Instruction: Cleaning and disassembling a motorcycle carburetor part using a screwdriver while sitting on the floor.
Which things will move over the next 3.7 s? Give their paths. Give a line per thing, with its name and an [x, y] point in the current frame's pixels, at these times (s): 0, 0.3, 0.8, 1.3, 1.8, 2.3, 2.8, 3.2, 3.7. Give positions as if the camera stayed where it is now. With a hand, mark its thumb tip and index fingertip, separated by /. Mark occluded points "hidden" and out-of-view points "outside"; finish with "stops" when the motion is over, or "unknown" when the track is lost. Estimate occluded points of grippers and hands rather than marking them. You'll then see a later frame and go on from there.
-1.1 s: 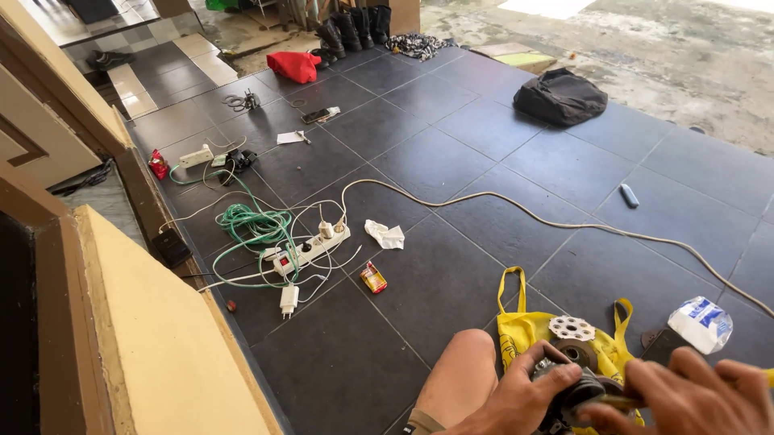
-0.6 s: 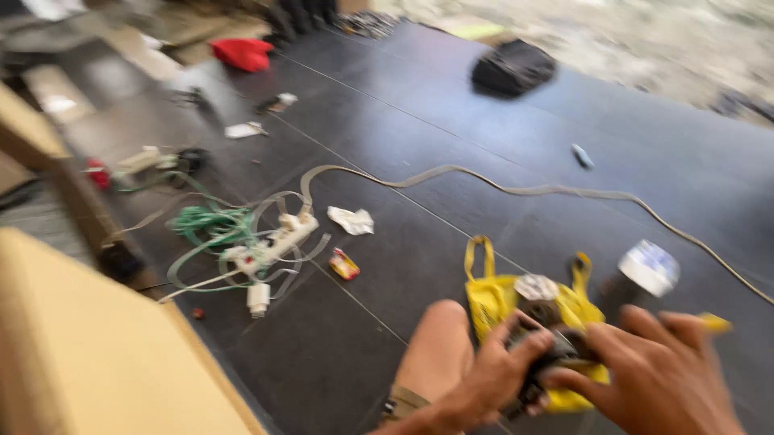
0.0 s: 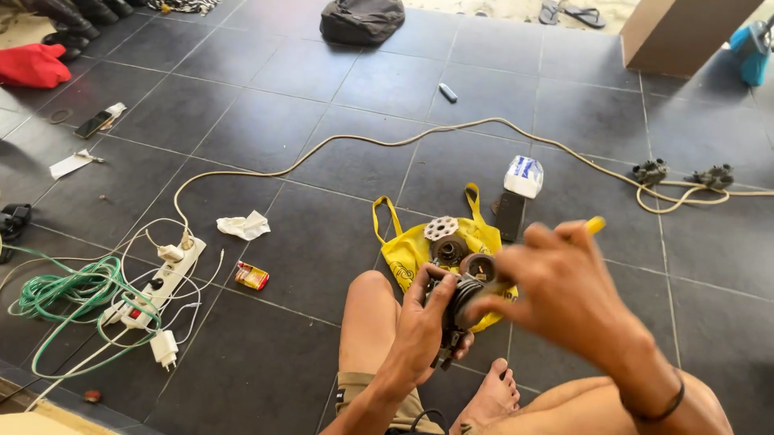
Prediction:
dark metal carburetor: [457, 308] [461, 307] [468, 295] [468, 292] [482, 289] [471, 288] [472, 288] [472, 293] [462, 295]
yellow-handled screwdriver: [532, 266] [545, 257] [553, 265] [565, 258] [568, 280] [546, 277] [542, 279] [558, 262] [532, 253]
left hand: [453, 276]/[450, 288] [448, 273]/[450, 290] [442, 279]/[460, 283] [497, 318]/[474, 260] [503, 318]/[483, 258] [499, 315]/[466, 259] [482, 310]/[467, 258] [482, 312]/[467, 264] [473, 325]/[457, 266]
right hand: [467, 317]/[492, 272] [478, 300]/[523, 272] [487, 302]/[535, 279] [510, 281]/[557, 277] [494, 312]/[542, 293] [475, 318]/[518, 294] [465, 327]/[506, 300] [488, 291]/[540, 279] [475, 289]/[515, 272]

